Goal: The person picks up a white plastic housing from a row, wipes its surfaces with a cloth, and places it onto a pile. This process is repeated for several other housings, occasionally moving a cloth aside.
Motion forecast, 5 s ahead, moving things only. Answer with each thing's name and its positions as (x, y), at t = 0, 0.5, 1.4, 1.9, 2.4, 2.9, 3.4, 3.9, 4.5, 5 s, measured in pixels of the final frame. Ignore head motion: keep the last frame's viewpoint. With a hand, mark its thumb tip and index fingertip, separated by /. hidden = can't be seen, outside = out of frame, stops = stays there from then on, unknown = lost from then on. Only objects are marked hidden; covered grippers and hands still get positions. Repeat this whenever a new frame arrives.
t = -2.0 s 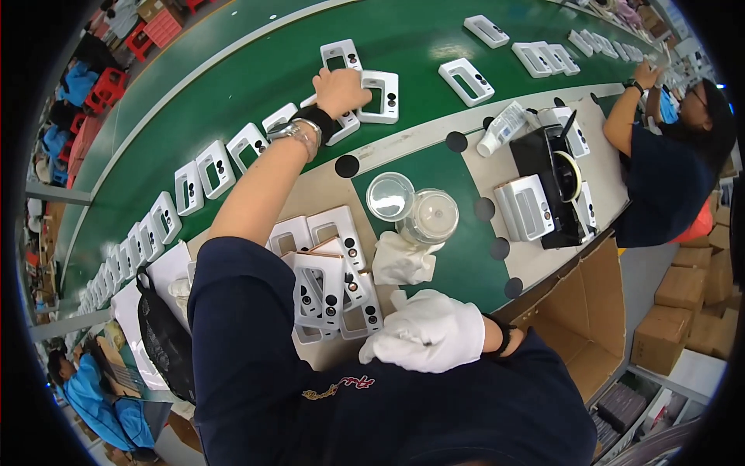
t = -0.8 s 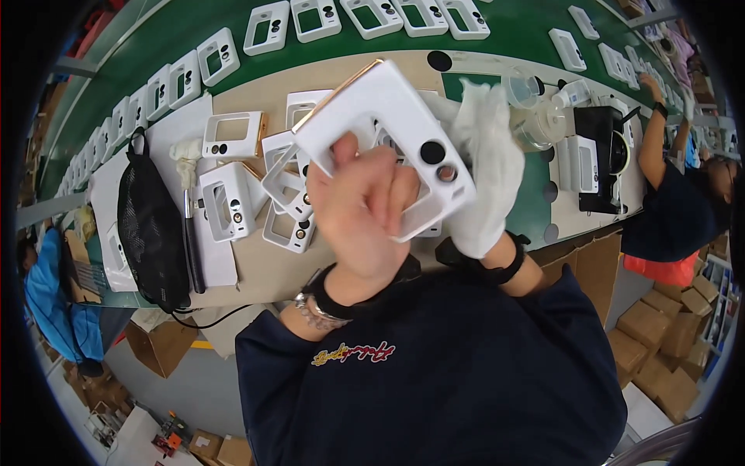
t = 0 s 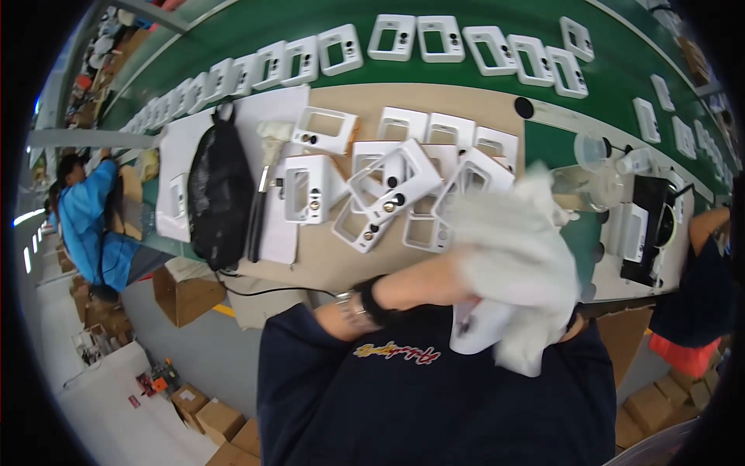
white plastic housing: (480, 320) (475, 328) outside (399, 5) stops
white plastic housing: (340, 50) (340, 50) (340, 50) (340, 50) (340, 50) (368, 20) (158, 212) (170, 201) hidden hidden
white plastic housing: (300, 61) (300, 61) (300, 61) (300, 61) (300, 61) (300, 61) (300, 61) (300, 61) (411, 56) (423, 82)
white wiping cloth: (512, 256) (577, 243) (565, 259) (580, 248) (555, 276) (534, 267) (554, 247) (557, 240) (573, 288) (501, 229)
left hand: (463, 271)/(477, 253) (511, 313)/(525, 284) (377, 0)/outside (377, 26)/(357, 19) (380, 40)/(369, 34) (366, 16)/(361, 16) (149, 200)/(147, 203) (169, 182)/(161, 183) (401, 45)/(388, 33) (494, 209)/(499, 160)
right hand: (540, 235)/(546, 194) (571, 271)/(559, 233) (525, 290)/(521, 237) (547, 248)/(559, 214) (517, 278)/(527, 249) (548, 251)/(547, 218) (573, 218)/(582, 192) (571, 240)/(584, 204) (584, 290)/(581, 292) (495, 206)/(509, 158)

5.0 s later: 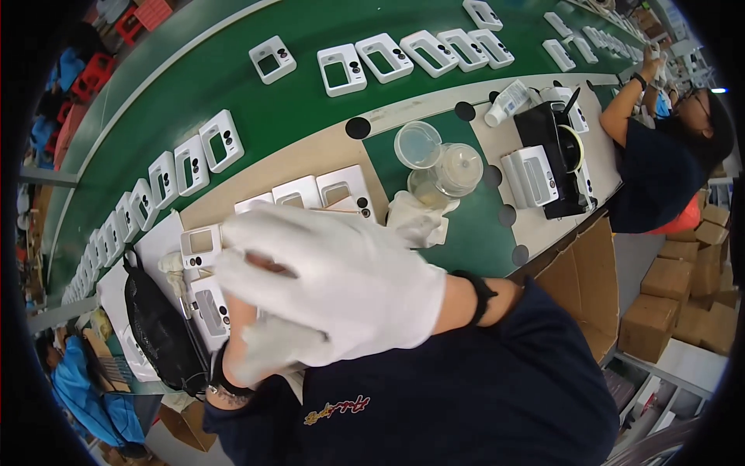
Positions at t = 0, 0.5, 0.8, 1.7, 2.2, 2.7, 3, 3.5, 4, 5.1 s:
white plastic housing: (259, 172) (278, 246) (284, 245) (433, 255) (425, 270) (308, 249) (316, 300) (321, 224) (381, 69) (453, 56)
white wiping cloth: (279, 347) (353, 261) (369, 223) (402, 230) (352, 227) (368, 293) (327, 334) (372, 311) (465, 334) (312, 267)
left hand: (329, 283)/(309, 241) (254, 256)/(253, 248) (255, 267)/(251, 258) (354, 315)/(351, 294) (330, 299)/(342, 274) (230, 297)/(278, 258) (253, 294)/(282, 261) (248, 245)/(289, 198) (380, 50)/(371, 50) (290, 280)/(254, 218)
right hand: (279, 323)/(256, 294) (343, 239)/(337, 197) (355, 214)/(348, 187) (413, 286)/(387, 266) (346, 247)/(339, 212) (334, 293)/(325, 252) (303, 352)/(278, 313) (354, 330)/(322, 297) (442, 344)/(434, 329) (324, 281)/(300, 243)

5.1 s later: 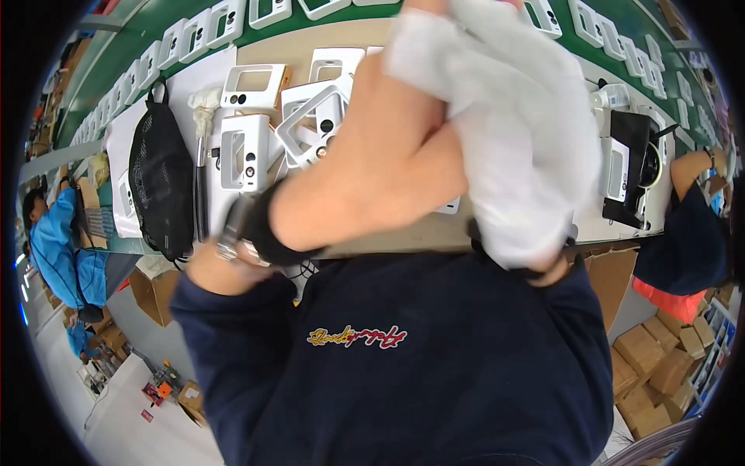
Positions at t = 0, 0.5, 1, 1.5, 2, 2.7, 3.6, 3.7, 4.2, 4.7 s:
white plastic housing: hidden (406, 155) (411, 89) (426, 99) (369, 111) (414, 85) outside outside outside outside
white plastic housing: (324, 6) (324, 6) (324, 6) (324, 6) (324, 6) (324, 6) (324, 6) (324, 6) outside (436, 138)
white wiping cloth: (489, 93) (471, 101) (511, 95) (509, 104) (438, 143) (500, 171) (643, 240) (641, 233) (635, 254) (502, 22)
left hand: (512, 72)/outside (381, 119)/(358, 56) (369, 85)/(355, 65) (376, 60)/(415, 38) (399, 58)/(381, 58) (320, 87)/(419, 79) outside outside outside (478, 124)/outside
right hand: (497, 114)/(489, 62) (417, 126)/(389, 62) (456, 108)/(493, 66) (496, 108)/(518, 60) (424, 151)/(420, 102) (449, 205)/(466, 158) (681, 281)/(621, 246) (678, 273)/(617, 240) (649, 284)/(635, 239) (477, 45)/outside

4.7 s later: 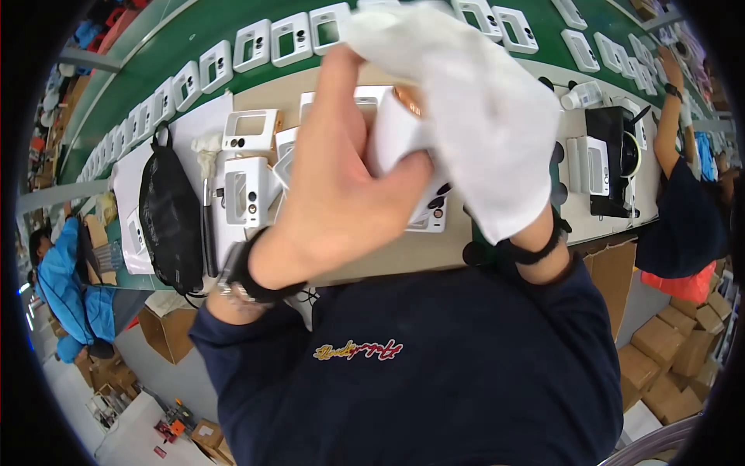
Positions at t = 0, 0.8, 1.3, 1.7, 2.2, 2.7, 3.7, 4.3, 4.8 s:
white plastic housing: (405, 151) (400, 223) (361, 151) (420, 143) (325, 152) (400, 121) outside stops
white plastic housing: (215, 66) (215, 66) (215, 66) (215, 66) (215, 66) (215, 66) (333, 16) (338, 61) (352, 157)
white wiping cloth: (442, 70) (436, 134) (444, 165) (465, 209) (410, 145) (441, 149) (572, 184) (348, 160) (405, 150)
left hand: (438, 141)/(405, 33) (385, 230)/(301, 115) (320, 147)/(319, 104) (373, 148)/(336, 93) (328, 148)/(341, 49) (422, 128)/(346, 47) (316, 6)/outside (390, 156)/(363, 69) (320, 162)/(280, 113)
right hand: (428, 89)/(404, 54) (428, 165)/(415, 99) (406, 188)/(386, 154) (453, 169)/(454, 134) (410, 191)/(413, 122) (405, 155)/(409, 112) (610, 171)/(556, 192) (395, 212)/(359, 150) (388, 150)/(400, 79)

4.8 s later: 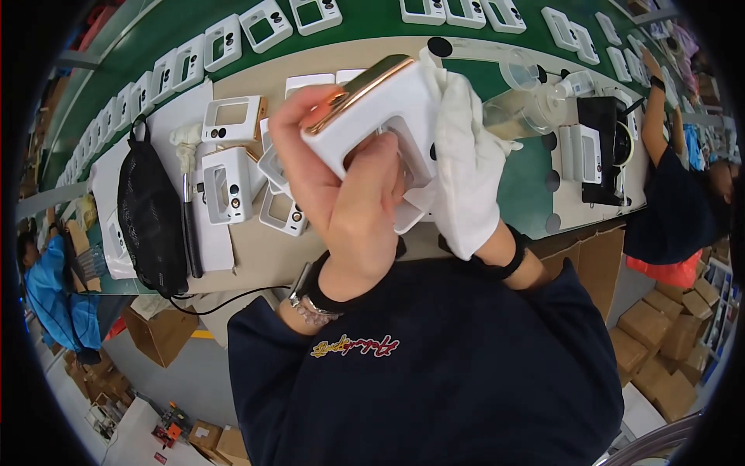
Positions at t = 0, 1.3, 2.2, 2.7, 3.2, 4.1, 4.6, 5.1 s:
white plastic housing: (378, 140) (261, 119) (186, 170) (120, 235) (115, 208) (72, 225) (85, 295) (134, 332)
white wiping cloth: (448, 134) (416, 194) (329, 138) (337, 206) (287, 187) (386, 240) (350, 132) (363, 180)
left hand: (371, 140)/(331, 90) (266, 166)/(323, 114) (377, 248)/(374, 167) (238, 246)/(231, 122) (164, 152)/(219, 96) (155, 210)/(157, 92) (331, 245)/(153, 91) (343, 307)/(238, 84)
right hand: (429, 134)/(448, 71) (323, 152)/(384, 33) (278, 217)/(241, 190) (313, 165)/(315, 107) (240, 227)/(276, 87) (353, 255)/(358, 193) (301, 158)/(279, 47) (324, 190)/(314, 74)

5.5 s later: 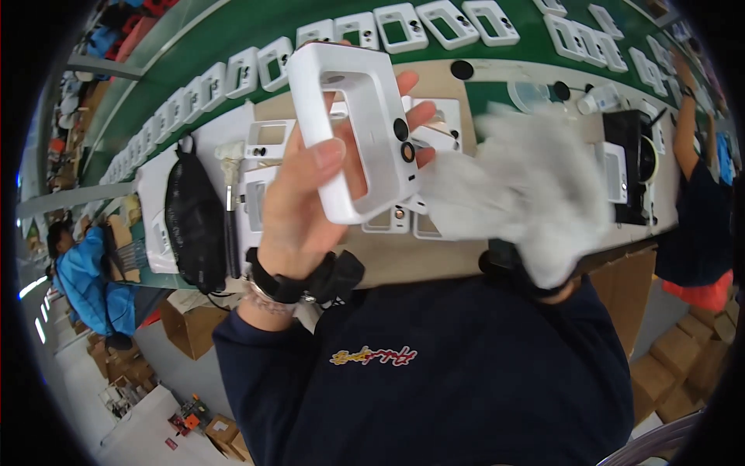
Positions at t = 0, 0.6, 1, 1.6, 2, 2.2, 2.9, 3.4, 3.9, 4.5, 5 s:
white plastic housing: (353, 130) outside outside stops
white plastic housing: (355, 30) (355, 30) (355, 30) (365, 84) (381, 178) (381, 171) (375, 183) (362, 177) (368, 156) (350, 164) (330, 182)
white wiping cloth: (518, 186) (577, 215) (560, 203) (436, 141) (533, 182) (476, 210) (473, 224) (444, 203) (451, 198) (450, 227) (405, 189)
left hand: (363, 152)/(380, 67) outside (364, 25)/outside (395, 105)/(391, 39) (355, 163)/(347, 95) (344, 147)/(335, 81) (332, 155)/(326, 99) (310, 161)/(293, 97) (373, 197)/(342, 134) (324, 186)/(330, 157) (306, 193)/(289, 148)
right hand: (526, 201)/(532, 125) (568, 215)/(544, 209) (549, 201)/(527, 193) (506, 193)/(491, 173) (553, 148)/(565, 79) (490, 202)/(478, 139) (423, 198)/(458, 191) (405, 207)/(421, 170) (396, 184)/(413, 158) (413, 219)/(436, 185) (362, 229)/(395, 189)

